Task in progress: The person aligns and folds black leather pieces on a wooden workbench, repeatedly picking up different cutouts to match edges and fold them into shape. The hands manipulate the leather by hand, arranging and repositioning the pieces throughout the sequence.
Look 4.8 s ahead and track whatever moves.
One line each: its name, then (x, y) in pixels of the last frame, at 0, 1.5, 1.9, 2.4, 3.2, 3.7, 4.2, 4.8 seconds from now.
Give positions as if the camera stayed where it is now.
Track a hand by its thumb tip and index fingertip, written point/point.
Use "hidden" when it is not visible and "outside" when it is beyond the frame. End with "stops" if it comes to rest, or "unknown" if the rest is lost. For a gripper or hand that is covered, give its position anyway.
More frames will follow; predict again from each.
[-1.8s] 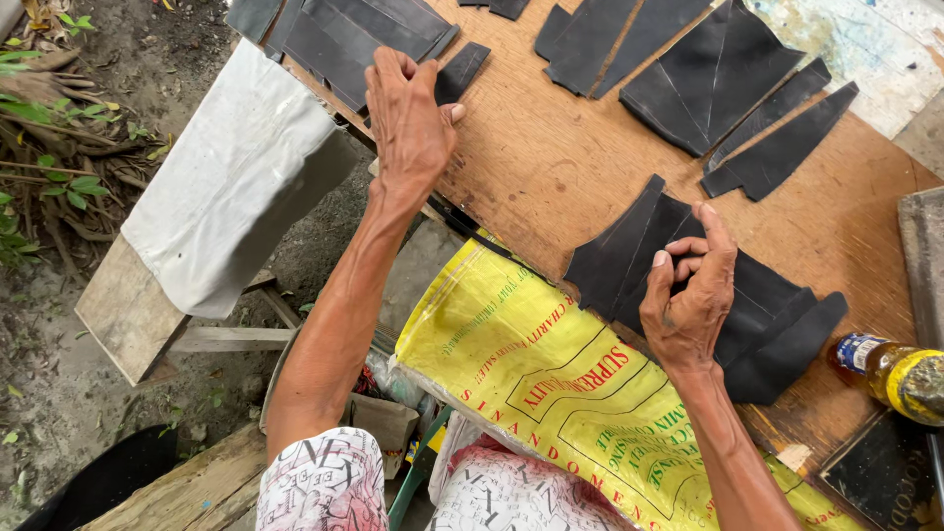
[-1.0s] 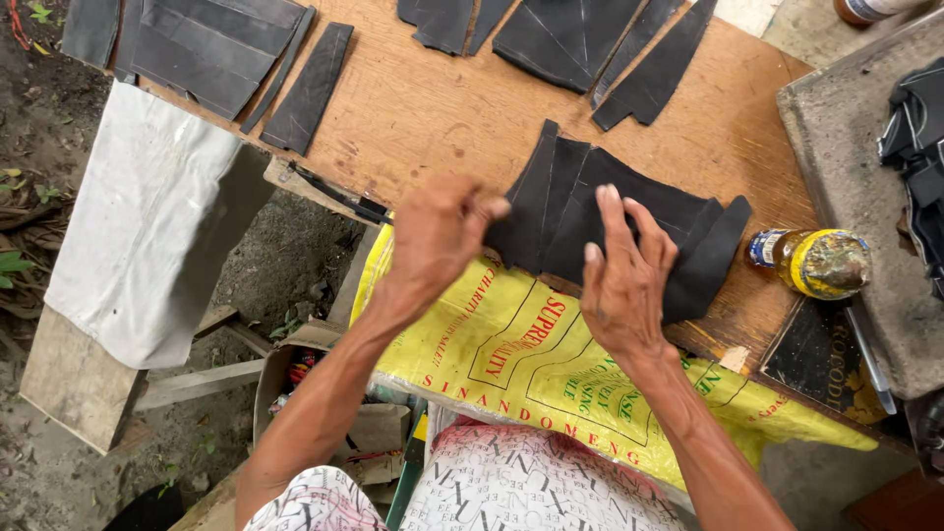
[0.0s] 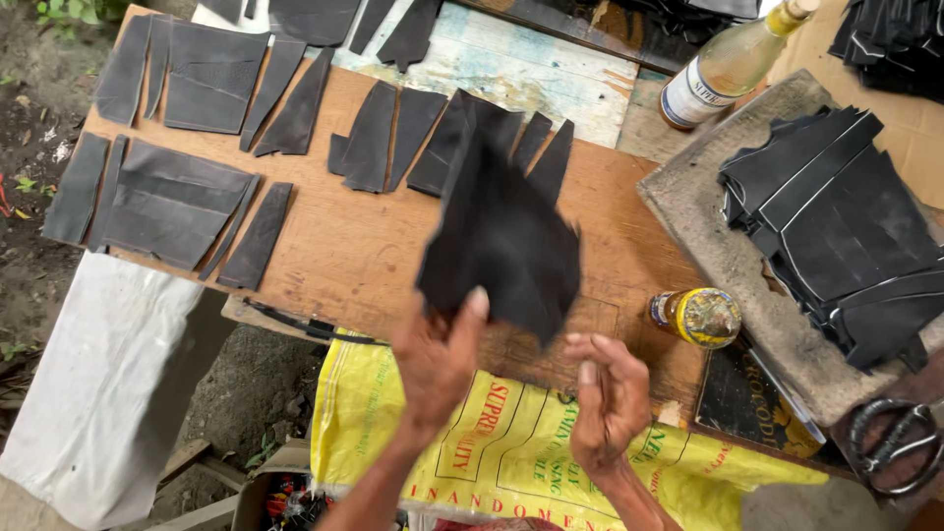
wide assembled black leather panel: (499, 229) hidden hidden hidden hidden hidden (754, 271) (754, 271)
tapered black leather piece: (257, 237) (257, 237) (240, 234) (374, 315) (444, 322) (462, 328) (491, 314) (523, 295)
thin black leather strip: (232, 227) (232, 227) (232, 227) (232, 227) (284, 223) (304, 263) (370, 274) (492, 293)
left hand: (482, 291)/(472, 272) (263, 222)/(252, 219) (273, 246)/(246, 238) (384, 309)/(376, 301) (275, 247)/(274, 251) (285, 274)/(239, 212) (377, 311)/(377, 293) (490, 349)/(499, 293)
right hand: (590, 368)/(602, 341) (550, 353)/(556, 341) (534, 354)/(541, 336) (425, 351)/(426, 319) (460, 356)/(464, 334) (480, 358)/(481, 333) (508, 341)/(507, 320) (525, 338)/(534, 300)

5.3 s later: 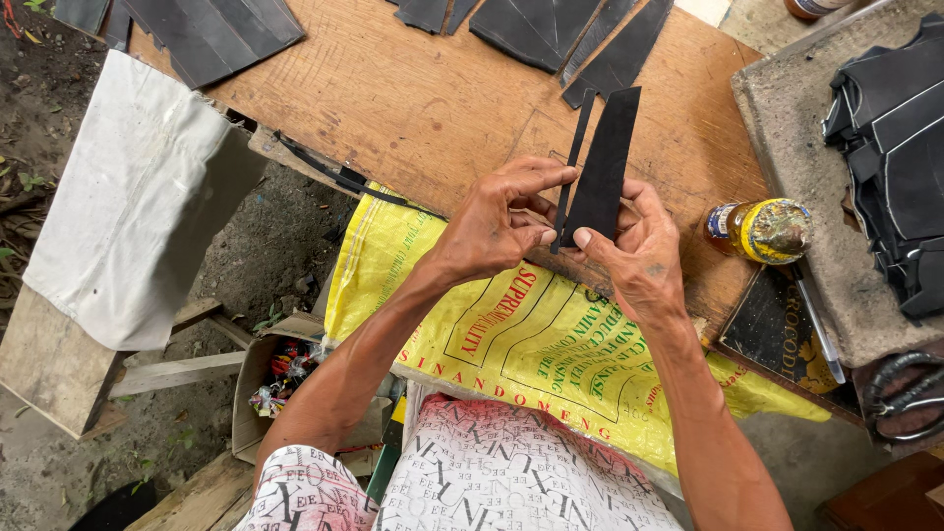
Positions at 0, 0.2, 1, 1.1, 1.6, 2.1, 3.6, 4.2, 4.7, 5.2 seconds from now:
tapered black leather piece: (603, 168) (604, 168) (605, 168) (606, 169) (610, 170) (606, 172) (604, 183) (602, 195) (598, 197) (602, 206)
thin black leather strip: (571, 170) (572, 170) (570, 170) (570, 170) (568, 169) (566, 171) (572, 181) (570, 193) (572, 196) (574, 205)
left hand: (545, 240)/(576, 173) (546, 239)/(577, 172) (545, 236)/(576, 172) (545, 234)/(577, 172) (549, 234)/(573, 171) (549, 238)/(569, 171) (555, 232)/(575, 180) (553, 231)/(571, 191) stops

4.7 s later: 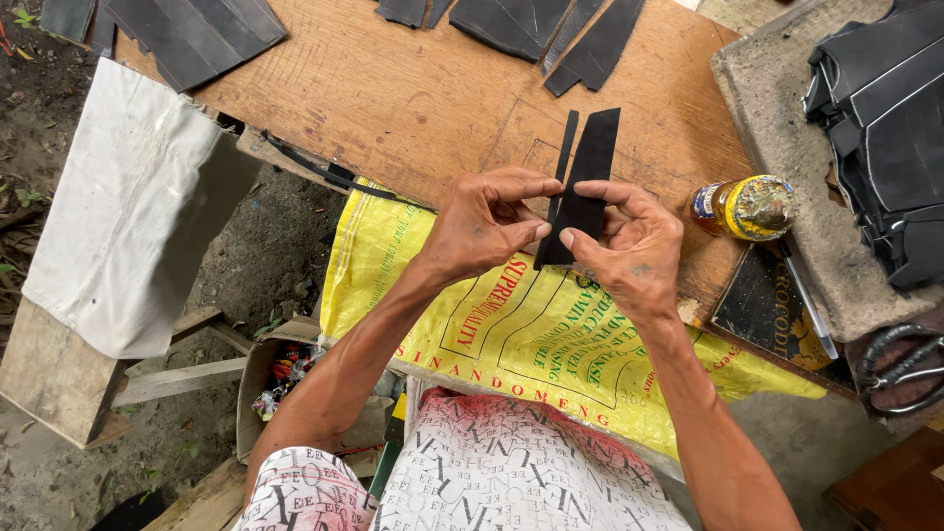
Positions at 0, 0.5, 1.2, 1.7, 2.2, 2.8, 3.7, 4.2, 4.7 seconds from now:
tapered black leather piece: (584, 187) (588, 197) (589, 203) (591, 201) (606, 195) (601, 203) (589, 226) (586, 235) (579, 246)
thin black leather strip: (558, 187) (560, 196) (562, 206) (565, 204) (580, 193) (577, 200) (565, 226) (562, 236) (559, 247)
left hand: (546, 230)/(560, 188) (546, 219)/(563, 186) (549, 223)/(569, 172) (562, 218)/(576, 167) (572, 204)/(587, 157) (570, 209)/(584, 165) (558, 222)/(578, 182) (559, 220)/(577, 185) (560, 231)/(577, 189)
right hand: (566, 234)/(581, 185) (571, 233)/(585, 188) (574, 242)/(593, 182) (577, 232)/(598, 179) (597, 221)/(616, 158) (594, 224)/(613, 166) (585, 232)/(601, 181) (587, 230)/(602, 182) (583, 241)/(598, 185)

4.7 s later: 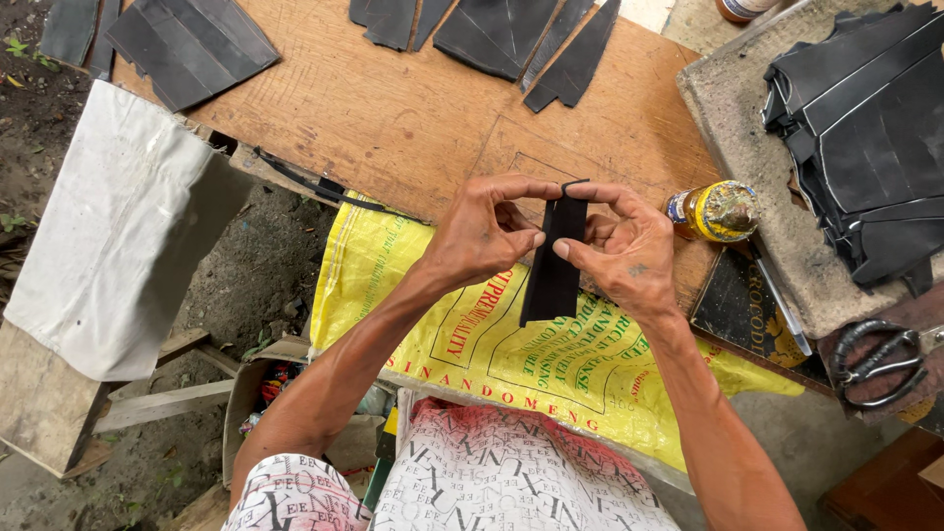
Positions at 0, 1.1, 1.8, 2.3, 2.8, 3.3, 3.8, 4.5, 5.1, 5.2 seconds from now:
tapered black leather piece: (559, 251) (553, 261) (549, 271) (555, 272) (552, 275) (546, 279) (546, 274) (529, 262) (515, 215) (519, 204)
thin black leather strip: (540, 252) (535, 262) (530, 272) (537, 275) (533, 278) (527, 282) (527, 278) (511, 266) (497, 218) (501, 208)
left hand: (540, 237)/(555, 197) (540, 231)/(553, 196) (539, 229)/(548, 204) (541, 217)/(541, 190) (538, 221)/(530, 190) (538, 224)/(533, 192) (532, 221)/(527, 197) (527, 199)/(518, 189) (501, 174)/(485, 159) (493, 170)/(482, 152)
right hand: (562, 245)/(574, 192) (567, 229)/(577, 190) (559, 233)/(569, 202) (564, 229)/(573, 201) (562, 231)/(573, 205) (558, 232)/(571, 206) (546, 226)/(558, 198) (535, 212)/(550, 182) (525, 194)/(524, 194) (534, 187)/(531, 185)

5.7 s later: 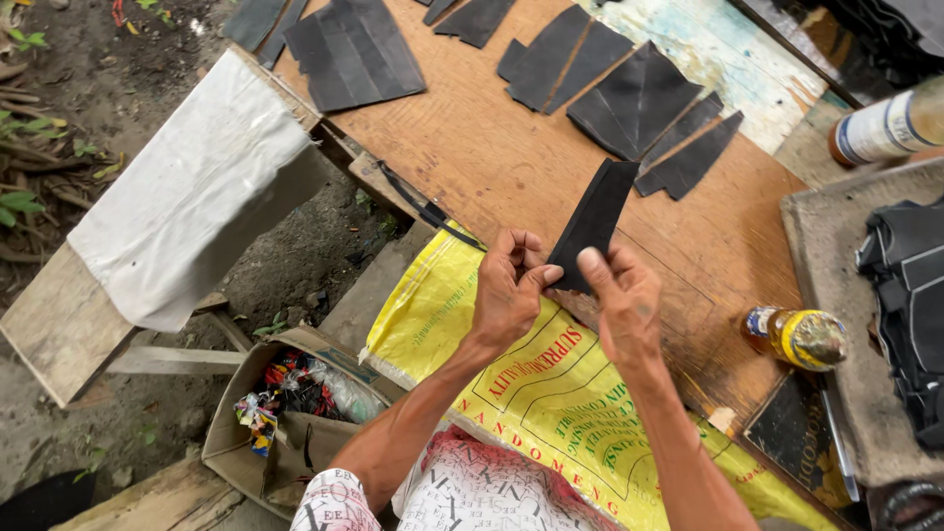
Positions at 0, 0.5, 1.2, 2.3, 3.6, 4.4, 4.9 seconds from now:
tapered black leather piece: (594, 226) (613, 264) (606, 269) (661, 334) (692, 306) (697, 301) (700, 306)
thin black leather strip: (578, 220) (594, 262) (587, 268) (647, 327) (675, 299) stops
large trapezoid black leather piece: (354, 55) (342, 41) (348, 42) (595, 261) (626, 274) stops
left hand: (559, 266)/(545, 251) (333, 65)/(293, 64) (341, 77)/(305, 66) (573, 321)/(566, 304) (613, 340)/(600, 289) (618, 333)/(603, 282) (620, 335)/(605, 282)
right hand: (592, 254)/(583, 247) (589, 296)/(587, 294) (585, 302)/(581, 301) (635, 364)/(633, 356) (646, 342)/(651, 324) stops

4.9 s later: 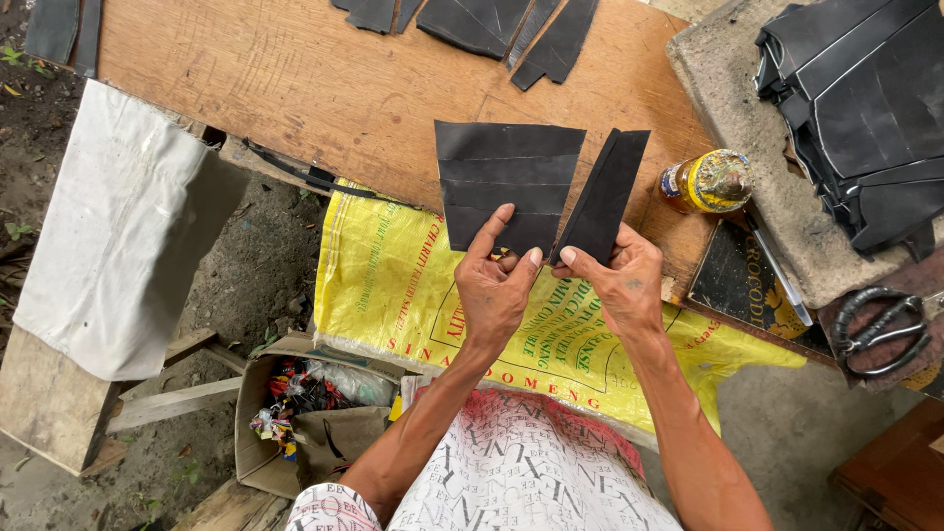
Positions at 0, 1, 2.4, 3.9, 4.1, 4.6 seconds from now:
tapered black leather piece: (606, 198) (604, 199) (594, 178) (602, 174) (598, 177) (598, 183)
thin black leather strip: (584, 196) (582, 196) (577, 178) (582, 172) (578, 175) (577, 181)
large trapezoid black leather piece: (504, 184) (508, 189) (506, 163) (501, 167) (501, 173) (504, 175)
left hand: (539, 253)/(510, 206) (540, 255)/(513, 208) (545, 232)/(516, 186) (539, 233)/(511, 189) (536, 232)/(512, 193) (538, 229)/(515, 198)
right hand: (566, 250)/(571, 229) (564, 250)/(571, 231) (573, 229)/(586, 192) (559, 234)/(584, 178) (564, 232)/(581, 180) (561, 229)/(578, 187)

